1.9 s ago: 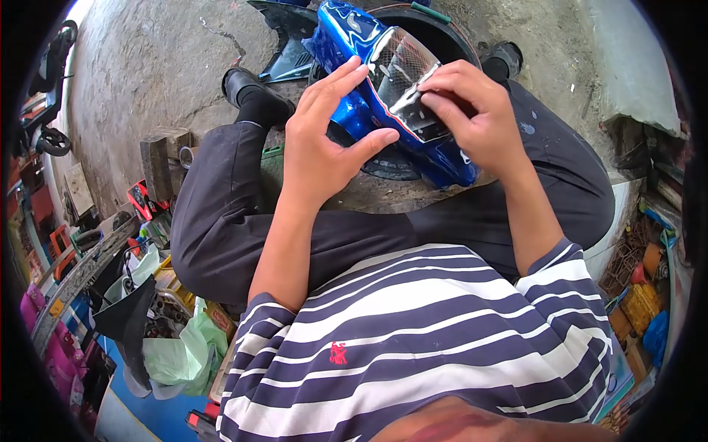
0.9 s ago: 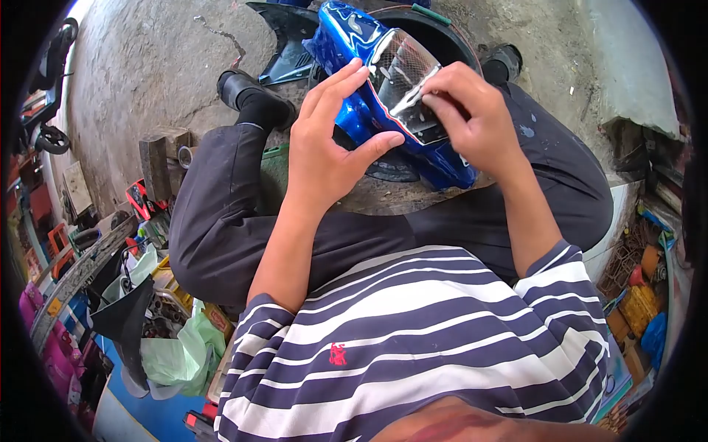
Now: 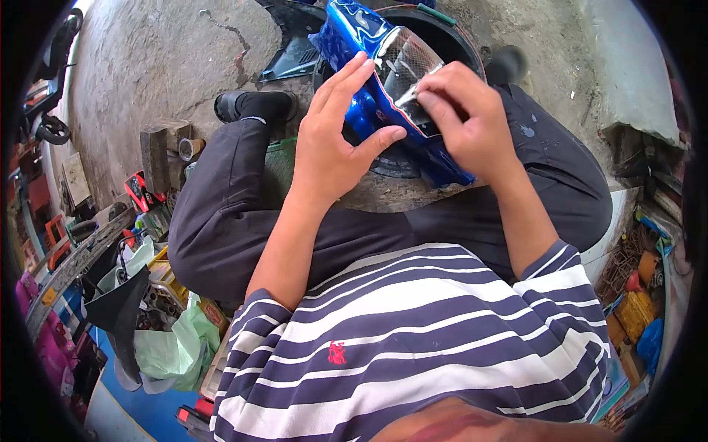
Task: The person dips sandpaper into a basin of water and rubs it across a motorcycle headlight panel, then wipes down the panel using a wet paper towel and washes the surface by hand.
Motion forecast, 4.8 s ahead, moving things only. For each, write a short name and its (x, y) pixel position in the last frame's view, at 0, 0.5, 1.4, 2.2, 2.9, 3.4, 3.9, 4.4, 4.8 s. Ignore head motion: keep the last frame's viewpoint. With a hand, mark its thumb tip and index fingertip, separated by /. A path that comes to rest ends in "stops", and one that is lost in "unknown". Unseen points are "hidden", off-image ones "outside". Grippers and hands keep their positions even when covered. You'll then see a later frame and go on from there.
small piece of sandpaper: (416, 94) (439, 76) (414, 93) (402, 107) (404, 105) (428, 78) (403, 99) (429, 80) (405, 100)
right hand: (425, 95)/(423, 85) (438, 82)/(437, 75) (419, 98)/(421, 89) (407, 108)/(410, 101) (413, 104)/(413, 92) (430, 82)/(431, 72) (409, 104)/(410, 93) (435, 85)/(434, 79) (416, 102)/(414, 91)

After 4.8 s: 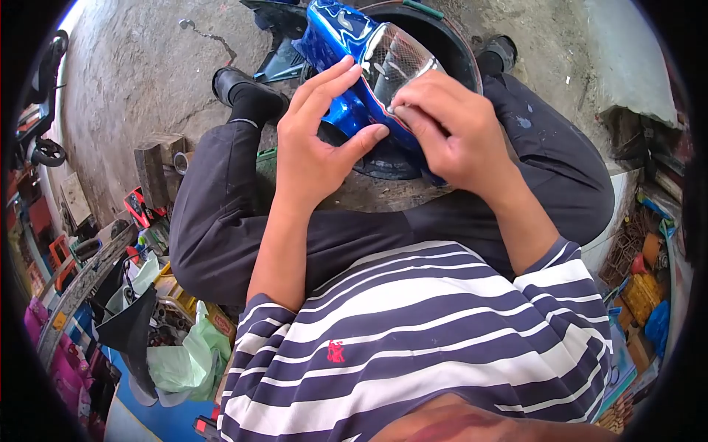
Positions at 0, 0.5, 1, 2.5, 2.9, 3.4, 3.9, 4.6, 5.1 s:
small piece of sandpaper: (394, 108) (392, 113) (396, 105) (408, 95) (392, 109) (396, 108) (423, 94) (399, 105) (420, 87)
right hand: (405, 109)/(402, 98) (400, 118)/(396, 105) (405, 107)/(401, 93) (414, 100)/(413, 89) (405, 111)/(400, 98) (409, 112)/(404, 99) (420, 103)/(417, 90) (413, 109)/(405, 99) (430, 86)/(421, 75)

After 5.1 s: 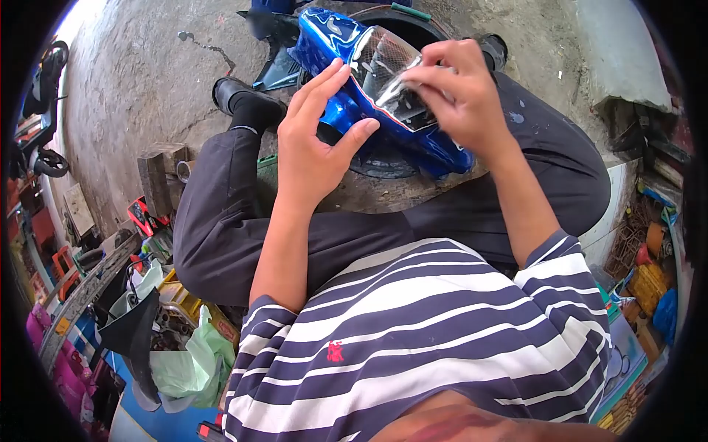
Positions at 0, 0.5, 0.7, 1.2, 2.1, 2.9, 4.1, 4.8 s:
blue motorcycle headlight panel: (382, 92) (390, 88) (387, 86) (399, 86) (401, 87) (400, 86) (393, 94) (400, 83)
small piece of sandpaper: (407, 83) (423, 70) (401, 95) (425, 59) (425, 59) (416, 73) (396, 71) (370, 115)
left hand: (370, 121)/(345, 67) (373, 121)/(348, 65) (379, 128)/(349, 69) (389, 128)/(349, 65) (387, 129)/(346, 67) (387, 126)/(346, 64) (382, 129)/(346, 69) (381, 127)/(347, 70)
right hand: (417, 81)/(407, 71) (425, 77)/(421, 68) (414, 95)/(408, 87) (431, 63)/(424, 56) (430, 61)/(427, 56) (416, 79)/(413, 68) (411, 85)/(408, 70) (386, 139)/(376, 129)

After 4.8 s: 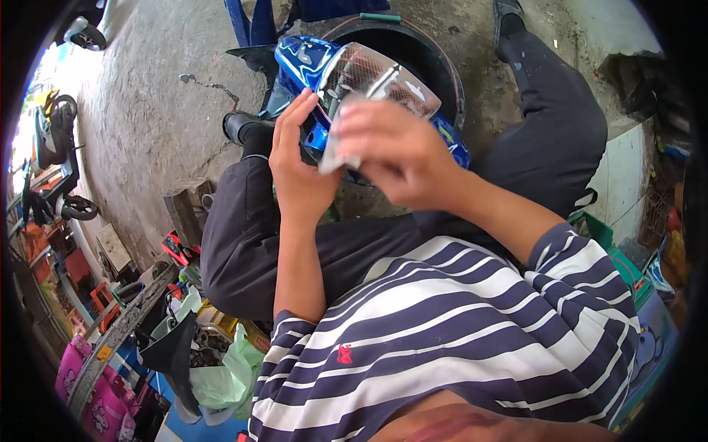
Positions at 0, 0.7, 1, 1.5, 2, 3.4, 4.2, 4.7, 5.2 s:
blue motorcycle headlight panel: (368, 97) (360, 99) (366, 93) (366, 96) (363, 96) (350, 96) (363, 96) stops
small piece of sandpaper: (337, 138) (361, 111) (358, 114) (389, 66) (377, 98) (364, 110) (382, 78) (386, 87) (376, 73)
left hand: (359, 143)/(316, 98) (362, 147)/(330, 97) (364, 145)/(331, 96) (368, 157)/(327, 91) (369, 153)/(322, 88) (362, 153)/(332, 73) (370, 156)/(337, 68) (377, 143)/(335, 67) (357, 151)/(332, 74)
right hand: (359, 156)/(343, 150) (380, 115)/(371, 105) (373, 127)/(364, 115) (396, 75)/(395, 65) (393, 106)/(385, 98) (382, 112)/(375, 102) (398, 86)/(393, 76) (399, 91)/(397, 81) (393, 89)/(389, 78)

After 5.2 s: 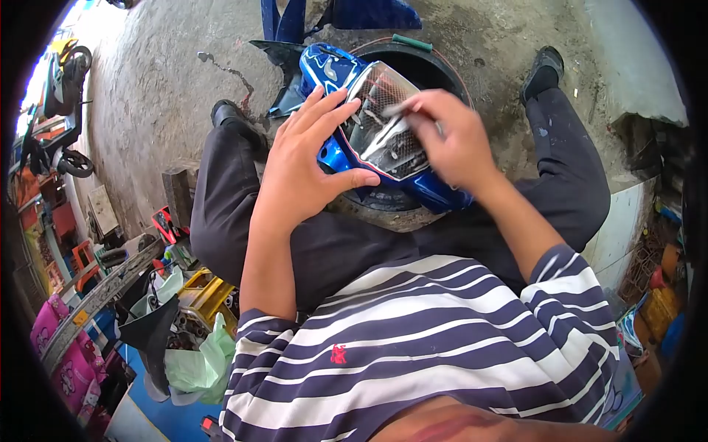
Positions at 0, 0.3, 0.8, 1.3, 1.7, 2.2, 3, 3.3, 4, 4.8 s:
small piece of sandpaper: (399, 108) (420, 98) (376, 154) (427, 95) (420, 104) (414, 113) (411, 135) (393, 138) (401, 137) (410, 111)
right hand: (412, 127)/(412, 116) (417, 115)/(416, 100) (399, 156)/(392, 147) (425, 108)/(420, 97) (415, 117)/(411, 106) (405, 123)/(407, 110) (406, 142)/(400, 131) (390, 135)/(385, 125) (397, 140)/(392, 130) (404, 119)/(400, 108)

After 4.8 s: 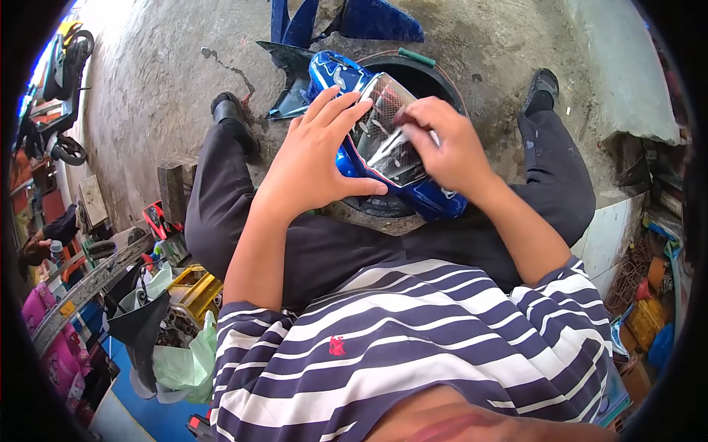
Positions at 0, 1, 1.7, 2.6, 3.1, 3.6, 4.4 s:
small piece of sandpaper: (414, 124) (409, 153) (394, 167) (420, 116) (414, 150) (429, 105) (400, 153)
left hand: (372, 188)/(368, 100) (380, 192)/(372, 107) (373, 187)/(364, 117) (374, 183)/(364, 113) (374, 187)/(361, 112) (375, 185)/(363, 107) (372, 184)/(358, 100)
right hand: (407, 130)/(405, 120) (406, 154)/(400, 144) (395, 164)/(388, 156) (424, 128)/(420, 116) (417, 150)/(407, 142) (427, 117)/(426, 111) (396, 152)/(390, 143)

